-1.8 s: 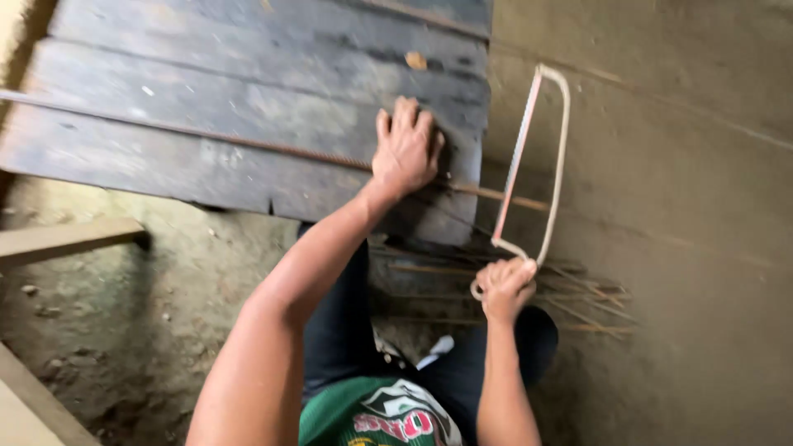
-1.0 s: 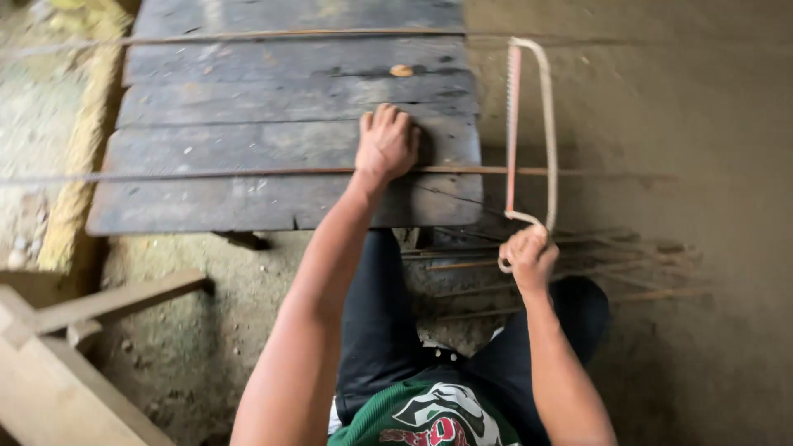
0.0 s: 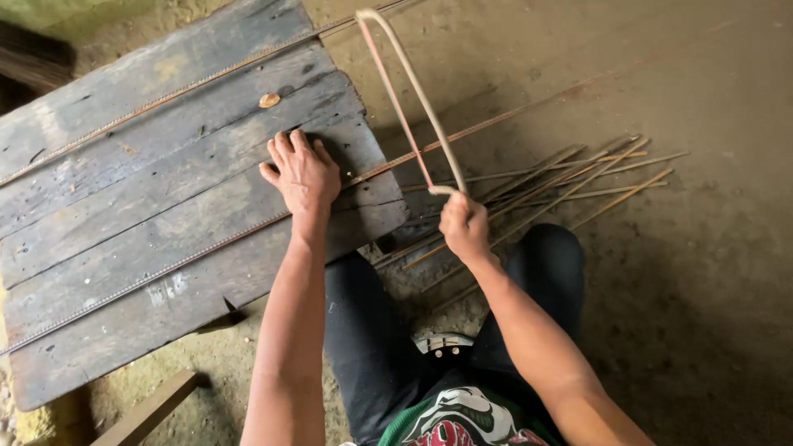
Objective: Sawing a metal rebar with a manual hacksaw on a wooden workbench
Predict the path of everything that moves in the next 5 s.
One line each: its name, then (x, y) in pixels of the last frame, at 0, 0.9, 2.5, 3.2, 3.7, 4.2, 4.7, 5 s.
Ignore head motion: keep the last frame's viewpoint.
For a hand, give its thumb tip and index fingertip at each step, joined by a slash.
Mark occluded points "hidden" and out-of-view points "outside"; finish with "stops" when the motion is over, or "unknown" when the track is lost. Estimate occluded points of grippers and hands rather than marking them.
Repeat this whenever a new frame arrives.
hacksaw with bent rebar frame: (419, 114) (462, 203) (437, 109) (433, 125) (428, 100) (455, 162) (479, 203) (436, 121)
long ribbed steel rebar: (266, 223) (274, 222) (279, 219) (261, 217) (250, 216) (275, 217) stops
right hand: (462, 205)/(463, 220) (509, 277)/(513, 303) (475, 200)/(468, 230) (494, 202)/(486, 233) (485, 161)/(475, 199) (508, 243)/(510, 262) (524, 283)/(522, 311) (494, 200)/(485, 228)

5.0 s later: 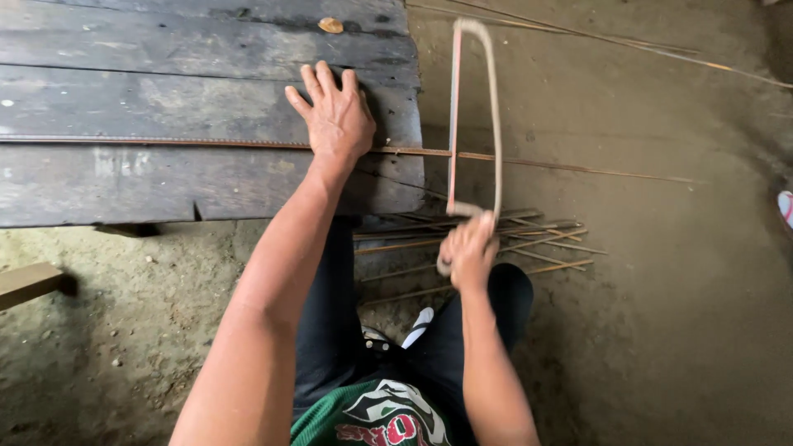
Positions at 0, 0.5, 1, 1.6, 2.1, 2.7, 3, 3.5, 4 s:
hacksaw with bent rebar frame: (475, 136) (479, 119) (475, 145) (473, 173) (479, 247) (484, 245) (482, 119) (478, 167) (471, 208)
long ribbed steel rebar: (285, 145) (288, 144) (291, 146) (289, 145) (265, 140) (273, 142) (272, 144) (272, 146) (280, 150)
right hand: (490, 229)/(470, 249) (482, 217)/(463, 234) (483, 245)/(460, 250) (484, 256)/(464, 282) (493, 326)/(482, 339) (499, 254)/(480, 288) (495, 182)/(477, 216) (481, 213)/(455, 243) (479, 275)/(470, 305)

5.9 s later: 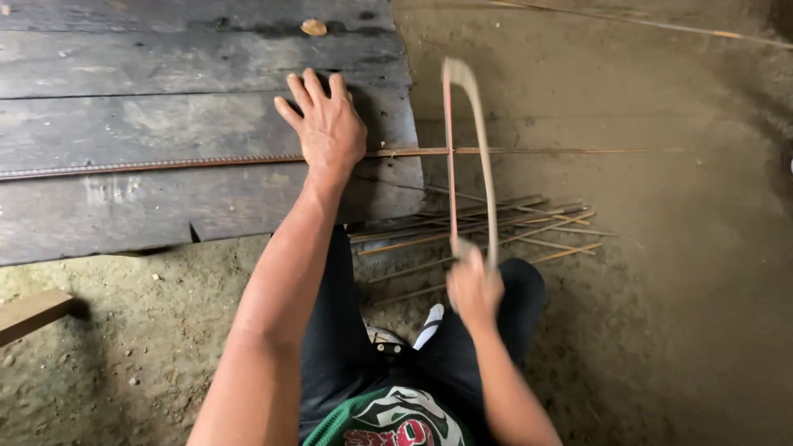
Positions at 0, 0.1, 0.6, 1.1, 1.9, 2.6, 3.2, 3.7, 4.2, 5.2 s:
hacksaw with bent rebar frame: (470, 171) (467, 107) (472, 175) (482, 245) (470, 129) (466, 118) (465, 111) (490, 184) (512, 224) (471, 122)
left hand: (342, 97)/(334, 83) (342, 98)/(335, 85) (344, 94)/(336, 84) (337, 107)/(333, 85) (335, 107)/(335, 86) (335, 104)/(330, 73) (336, 105)/(332, 77) (340, 104)/(332, 68) stops
right hand: (489, 272)/(472, 252) (468, 214)/(455, 209) (489, 270)/(466, 253) (494, 336)/(490, 349) (480, 239)/(469, 244) (481, 197)/(476, 229) (493, 182)/(492, 220) (522, 247)/(521, 282) (548, 295)/(547, 332) (494, 203)/(492, 233)

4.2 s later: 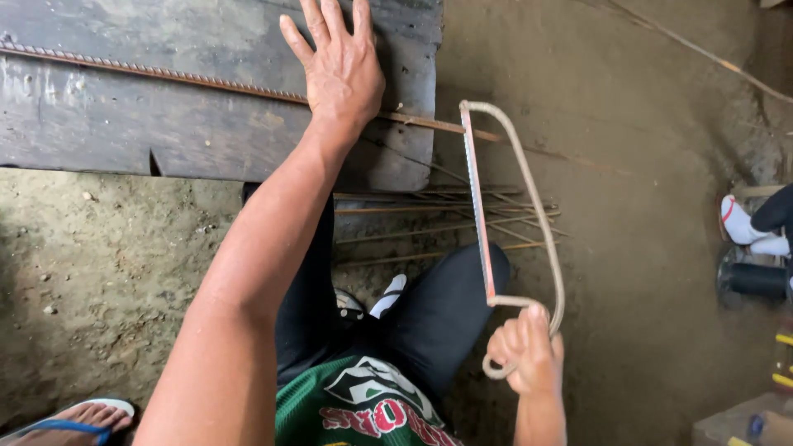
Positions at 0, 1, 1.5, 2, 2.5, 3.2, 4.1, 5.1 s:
hacksaw with bent rebar frame: (514, 223) (500, 105) (504, 84) (489, 147) (511, 90) (476, 221) (495, 109) (455, 212)
long ribbed steel rebar: (279, 95) (271, 91) (273, 93) (275, 99) (272, 97) (262, 91) stops
left hand: (354, 49)/outside (351, 47)/(351, 0) (351, 48)/(354, 3) (354, 48)/(353, 5) (371, 41)/(359, 8) (369, 41)/(360, 13) (369, 37)/(359, 6) (371, 35)/(357, 0)
right hand: (536, 301)/(528, 337) (503, 198)/(493, 228) (498, 169)/(486, 206) (482, 242)/(474, 263) (507, 182)/(493, 165) (493, 303)/(460, 296) (492, 206)/(460, 195) (433, 308)/(428, 311)

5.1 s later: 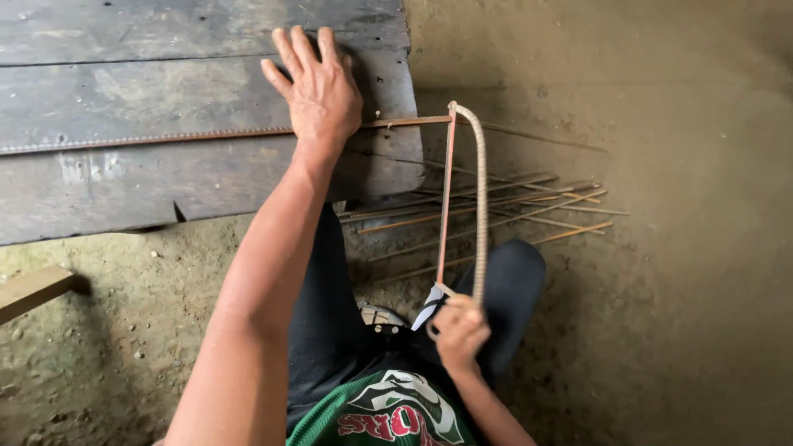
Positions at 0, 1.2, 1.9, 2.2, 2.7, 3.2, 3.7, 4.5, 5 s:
hacksaw with bent rebar frame: (463, 208) outside (360, 7) stops
long ribbed steel rebar: (260, 131) (209, 132) (238, 124) (249, 126) (281, 130) (240, 122) (228, 126) (216, 128) (216, 130)
shorter rusty rebar piece: hidden hidden (535, 124) (530, 133) (526, 134) (561, 154) (592, 178) (662, 126) (622, 191)
left hand: (341, 59)/(322, 33) (330, 74)/(314, 37) (355, 85)/(357, 40) (352, 80)/(356, 41) (352, 74)/(354, 36) (349, 71)/(352, 37) (348, 76)/(351, 36) (349, 75)/(349, 35) (350, 55)/(346, 45)
right hand: (458, 308)/(454, 311) (428, 76)/(426, 61) (520, 92)/(510, 81) (516, 126)/(519, 125) (546, 130)/(532, 130) (612, 156)/(588, 157) (638, 191)/(604, 188) (781, 105)/(707, 120) (651, 193)/(621, 205)

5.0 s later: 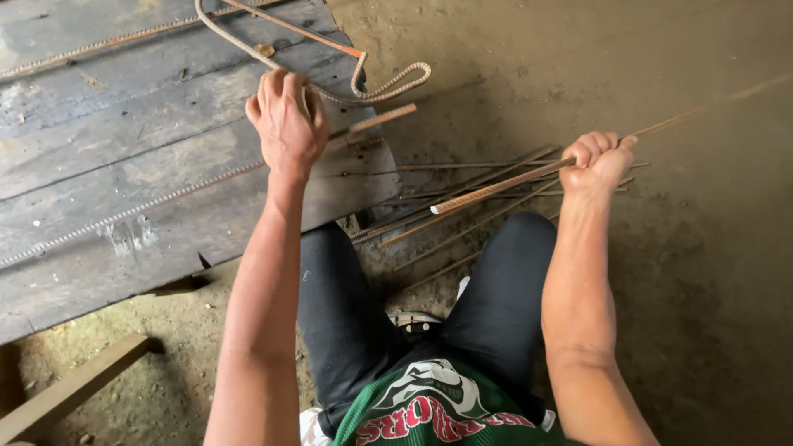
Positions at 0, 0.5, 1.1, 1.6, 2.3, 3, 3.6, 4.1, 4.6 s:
long ribbed steel rebar: (211, 182) (191, 183) (140, 178) (201, 151) stops
shorter rusty rebar piece: (607, 145) (573, 178) (584, 192) (582, 189) (501, 236) (460, 245) (381, 245) (389, 273) (335, 278)
left hand: (313, 95)/(308, 88) (352, 109)/(333, 125) (321, 82)/(316, 83) (283, 158)/(306, 146) (381, 277)/(364, 270) (313, 272)/(315, 260) unknown
right hand: (638, 139)/(609, 158) (621, 179)/(593, 188) (668, 198)/(613, 203) (639, 181)/(610, 200) (584, 197)/(572, 213) (554, 217)/(525, 234) (548, 188)/(531, 174) (553, 215)/(598, 185) (498, 217)/(550, 182)

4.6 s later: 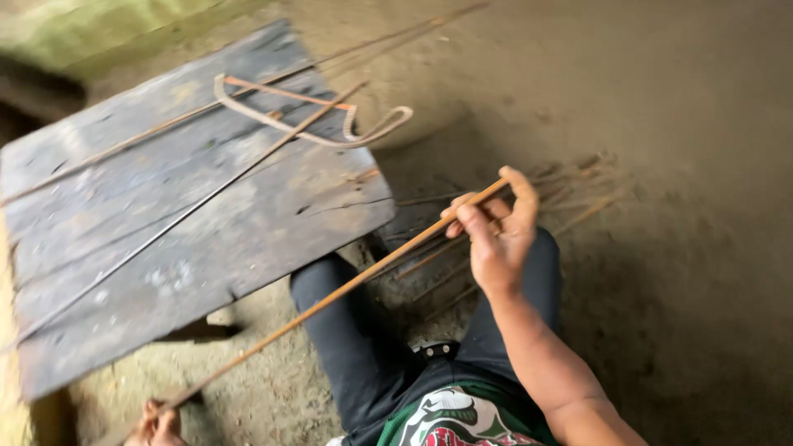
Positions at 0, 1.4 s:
shorter rusty rebar piece: (341, 292) (229, 217)
left hand: (155, 402)/(154, 404) (29, 357)/(58, 331)
right hand: (464, 206)/(504, 170) (375, 87)/(386, 72)

